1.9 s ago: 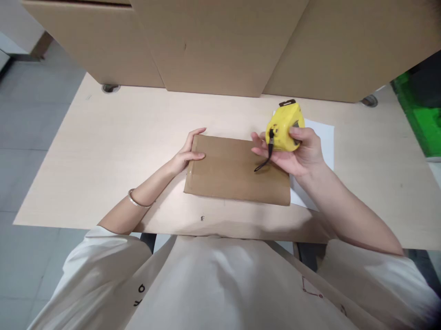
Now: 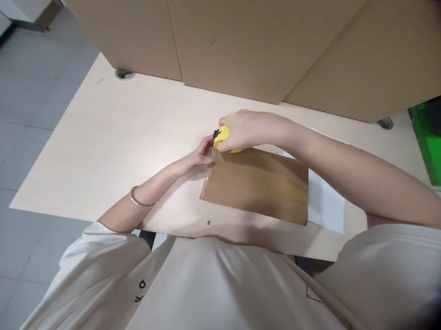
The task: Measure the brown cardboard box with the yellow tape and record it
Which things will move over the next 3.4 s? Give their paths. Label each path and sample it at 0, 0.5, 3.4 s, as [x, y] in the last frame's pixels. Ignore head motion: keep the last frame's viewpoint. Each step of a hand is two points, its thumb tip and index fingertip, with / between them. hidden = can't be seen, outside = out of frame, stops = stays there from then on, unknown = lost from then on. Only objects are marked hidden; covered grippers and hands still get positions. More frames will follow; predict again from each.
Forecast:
yellow tape measure: [226, 139] [246, 144] [345, 173]
left hand: [215, 159]/[222, 139] [221, 145]/[227, 140] [210, 132]/[224, 135]
right hand: [223, 149]/[228, 141] [242, 153]/[248, 146] [326, 182]/[322, 176]

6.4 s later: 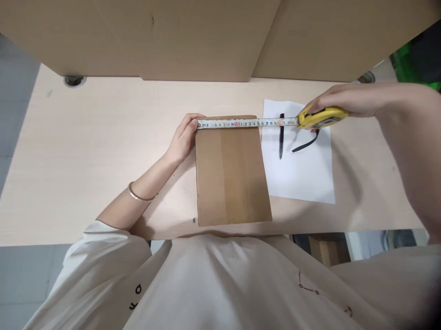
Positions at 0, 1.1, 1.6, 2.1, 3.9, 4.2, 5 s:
yellow tape measure: [322, 117] [279, 116] [279, 140] [280, 167] hidden hidden hidden
left hand: [198, 118]/[203, 120] [197, 119]/[204, 119] [186, 148]/[184, 141] [197, 165]/[195, 179] [213, 88]/[219, 81] [225, 83]/[233, 97] [229, 79]/[231, 100]
right hand: [301, 106]/[300, 125] [255, 113]/[260, 124] unknown

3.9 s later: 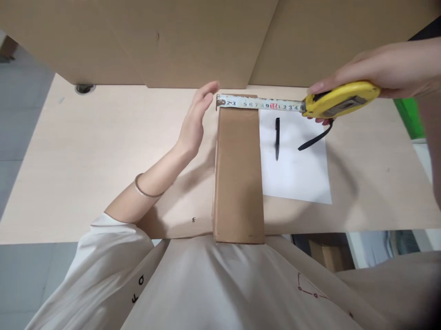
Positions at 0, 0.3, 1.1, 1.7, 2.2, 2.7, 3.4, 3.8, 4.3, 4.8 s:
brown cardboard box: [239, 169] [239, 169] [239, 169] [239, 169] [239, 169] [200, 168] [225, 168] stops
yellow tape measure: hidden hidden hidden [289, 95] [290, 98] [286, 134] [240, 162] [246, 161] stops
black pen: [278, 138] [278, 138] [278, 138] [278, 138] [278, 138] [278, 138] [278, 138] [276, 139] [278, 127] [306, 140]
left hand: [211, 94]/[217, 88] [222, 89]/[231, 101] [226, 86]/[228, 105] [228, 85]/[229, 104] [227, 110]/[218, 95] [168, 136]/[170, 124] [198, 156]/[194, 133] [200, 156]/[197, 134] [203, 154]/[201, 132] [203, 154]/[200, 133]

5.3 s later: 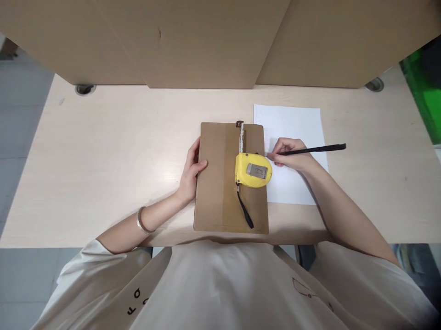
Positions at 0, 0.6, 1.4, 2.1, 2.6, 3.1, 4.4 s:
black pen: [308, 150] [309, 150] [311, 150] [310, 151] [311, 150] [285, 130] [284, 150]
right hand: [261, 158]/[277, 157] [262, 158]/[278, 156] [262, 160]/[279, 158] [262, 161]/[278, 159] [265, 162]/[280, 160] [275, 141]/[290, 155] [250, 173]/[246, 139]

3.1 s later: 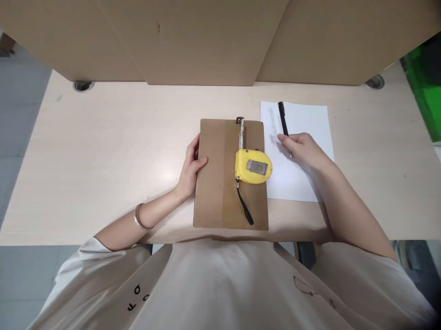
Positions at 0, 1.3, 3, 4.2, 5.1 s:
yellow tape measure: [254, 166] [253, 158] [249, 123] hidden [295, 128]
black pen: [285, 126] [294, 147] stops
left hand: [206, 159]/[203, 135] [207, 157]/[203, 135] [184, 134]/[191, 124] [207, 122]/[212, 121] [208, 121]/[213, 121]
right hand: [275, 138]/[290, 152] [250, 170]/[245, 136] [219, 115]/[237, 129] unknown

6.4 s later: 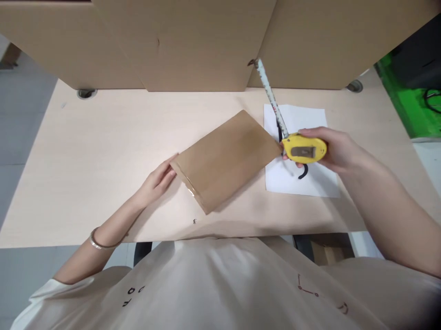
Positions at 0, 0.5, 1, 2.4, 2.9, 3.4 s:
yellow tape measure: [305, 148] [310, 195] [268, 137] hidden hidden [297, 137]
left hand: [177, 179]/[179, 154] [193, 154]/[185, 128] [167, 128]/[192, 129] [184, 132]/[190, 137] stops
right hand: [289, 130]/[285, 141] [299, 175]/[286, 187] [239, 129]/[263, 136] unknown

